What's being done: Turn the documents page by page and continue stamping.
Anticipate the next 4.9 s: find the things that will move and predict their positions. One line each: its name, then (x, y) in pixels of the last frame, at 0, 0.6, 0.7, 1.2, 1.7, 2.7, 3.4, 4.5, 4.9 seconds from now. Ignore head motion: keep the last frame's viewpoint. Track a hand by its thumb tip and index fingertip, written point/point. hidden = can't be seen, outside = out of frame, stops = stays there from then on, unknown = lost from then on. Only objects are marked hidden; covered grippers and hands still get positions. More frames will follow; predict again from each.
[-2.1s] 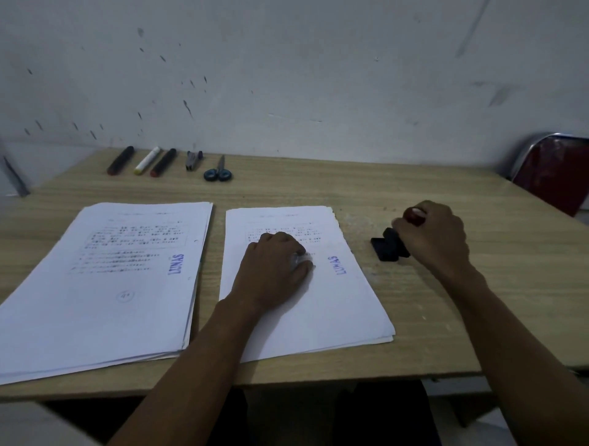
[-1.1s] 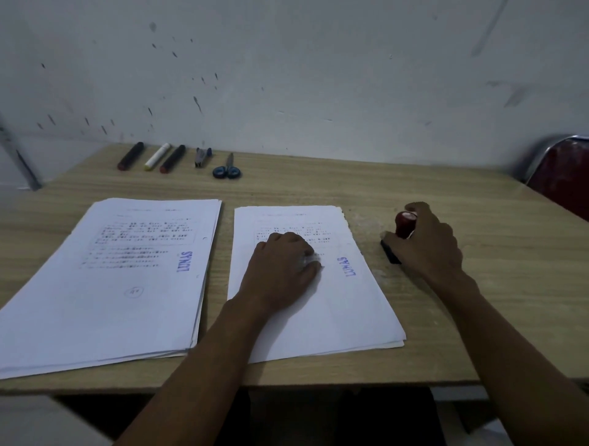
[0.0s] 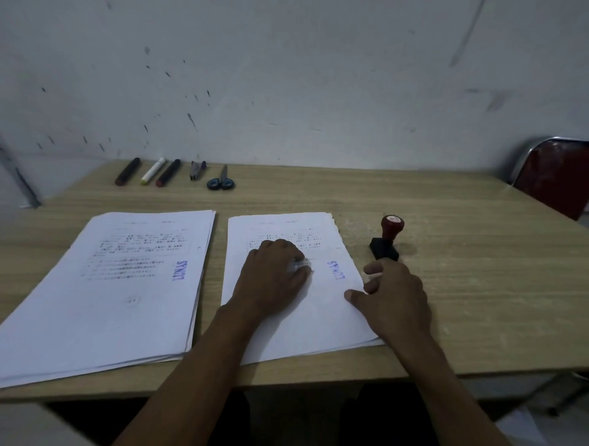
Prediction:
red-handled rubber stamp: (388, 236) (388, 236) (388, 236) (388, 236) (388, 236) (388, 236) (388, 236) (342, 252) (340, 254)
hole-punched sheet with boxed text: (300, 285) (307, 270) (300, 252) (255, 220) (122, 280) (120, 287) stops
left hand: (307, 267)/(302, 263) (297, 243)/(282, 229) (282, 234)/(249, 208) (205, 216)/(196, 229) (76, 261)/(53, 269) (148, 243)/(132, 216) (288, 256)/(285, 243) (295, 268)/(291, 262) (295, 269)/(289, 263)
right hand: (343, 289)/(364, 268) (375, 266)/(370, 266) (378, 259)/(372, 260) (324, 254)/(328, 264) (184, 280)/(199, 275) (233, 258)/(250, 236) (367, 230)/(389, 212) (338, 241)/(352, 235) (341, 243)/(351, 239)

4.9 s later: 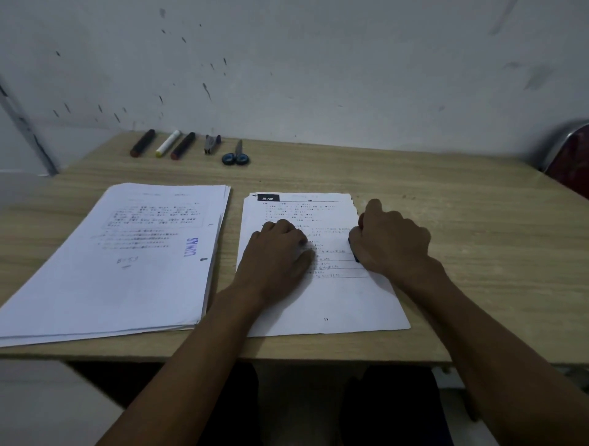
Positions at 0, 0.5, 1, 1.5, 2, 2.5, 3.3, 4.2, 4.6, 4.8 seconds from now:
red-handled rubber stamp: (358, 236) (358, 238) (411, 214) stops
worksheet with black corner label: (318, 262) (318, 262) (318, 262) (318, 262) (318, 262) (318, 262) (318, 262) (317, 249) (308, 157) (276, 184)
left hand: (311, 248)/(305, 242) (310, 249)/(305, 243) (310, 251)/(305, 247) (312, 251)/(304, 248) (310, 251)/(303, 247) (310, 253)/(304, 247) (309, 253)/(303, 249) (303, 226)/(287, 205) (260, 205)/(259, 210) (218, 205)/(214, 210)
right hand: (360, 225)/(371, 221) (359, 227)/(368, 223) (404, 204)/(415, 203) (402, 213)/(407, 208) (403, 208)/(409, 202) (398, 214)/(408, 194) (351, 274)/(375, 255) (371, 248)/(393, 216) (379, 218)/(391, 196) (334, 228)/(341, 221)

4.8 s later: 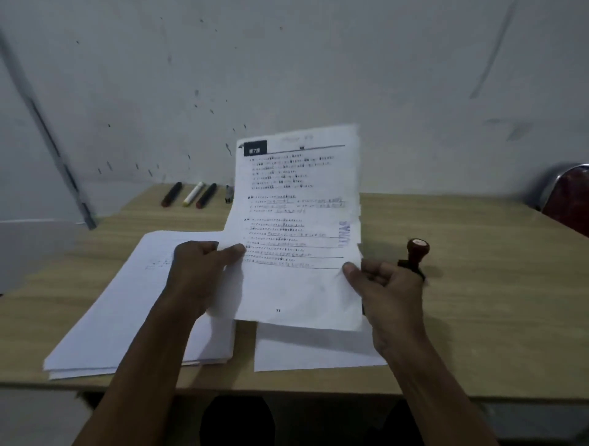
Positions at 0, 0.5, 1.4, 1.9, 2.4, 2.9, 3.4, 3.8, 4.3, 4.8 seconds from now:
red-handled rubber stamp: (415, 257) (415, 257) (415, 257) (415, 257) (415, 257) (399, 250) (360, 262) stops
worksheet with black corner label: (292, 230) (179, 288) (181, 295) (161, 299) stops
left hand: (243, 249)/(239, 254) (126, 277)/(110, 274) (137, 291)/(101, 280) (260, 267)/(256, 253) (318, 270)/(318, 260) (323, 272)/(320, 263) (331, 286)/(325, 285) stops
right hand: (343, 268)/(349, 262) (219, 298)/(242, 267) (210, 304)/(229, 276) (328, 268)/(337, 254) (395, 253)/(424, 230) (386, 241)/(402, 241) (350, 253)/(364, 249) (354, 255)/(366, 254) stops

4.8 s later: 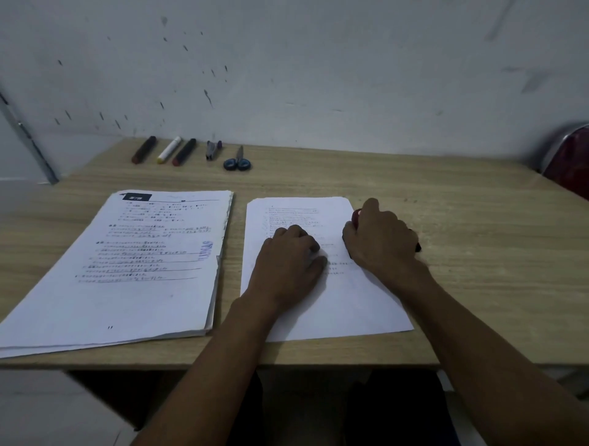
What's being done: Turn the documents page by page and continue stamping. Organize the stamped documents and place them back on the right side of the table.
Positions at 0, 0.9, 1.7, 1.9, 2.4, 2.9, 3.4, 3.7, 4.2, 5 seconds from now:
red-handled rubber stamp: (355, 223) (418, 222) stops
hole-punched sheet with question list: (316, 267) (316, 267) (316, 267) (316, 267) (320, 252) (296, 227) (162, 256) (153, 263) (153, 264) hidden
stack of white documents: (134, 271) (134, 271) (134, 271) (134, 271) (134, 271) (134, 271) (134, 271) (134, 271) (142, 267) (140, 240)
left hand: (323, 255)/(317, 249) (323, 257)/(315, 257) (322, 257)/(316, 253) (322, 257)/(315, 253) (320, 243)/(314, 234) (246, 215)/(246, 211) (114, 243)/(88, 233) (105, 249)/(72, 234) (110, 252)/(68, 239) (108, 232)/(93, 209)
right hand: (353, 217)/(368, 217) (406, 214)/(415, 210) (369, 253)/(388, 252) (352, 260)/(371, 258) (376, 243)/(382, 244) (361, 232)/(359, 228) (215, 248)/(219, 235) (208, 252)/(220, 237) (197, 261)/(213, 248) (197, 250)/(232, 224)

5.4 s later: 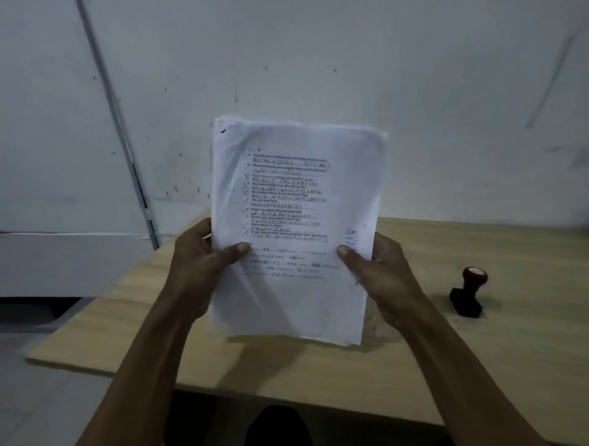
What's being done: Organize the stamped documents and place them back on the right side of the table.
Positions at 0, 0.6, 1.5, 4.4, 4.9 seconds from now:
stack of white documents: (293, 232) (350, 239) (356, 240) outside outside
left hand: (252, 249)/(243, 221) (311, 254)/(302, 232) (314, 247)/(311, 222) unknown
right hand: (341, 249)/(335, 236) (389, 254)/(386, 242) (398, 252)/(399, 232) outside outside

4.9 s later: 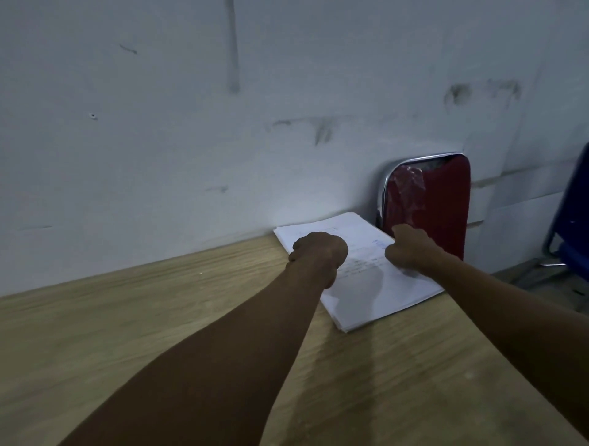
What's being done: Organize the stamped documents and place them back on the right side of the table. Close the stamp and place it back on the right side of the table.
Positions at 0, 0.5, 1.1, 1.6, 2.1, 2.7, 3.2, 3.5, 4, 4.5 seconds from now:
red-handled rubber stamp: outside outside outside outside outside hidden hidden hidden (150, 393) (253, 252)
black stamp cap: hidden hidden outside outside hidden hidden hidden hidden (114, 445) (245, 269)
right hand: (389, 250)/(393, 243) (355, 269)/(364, 242) outside outside outside unknown

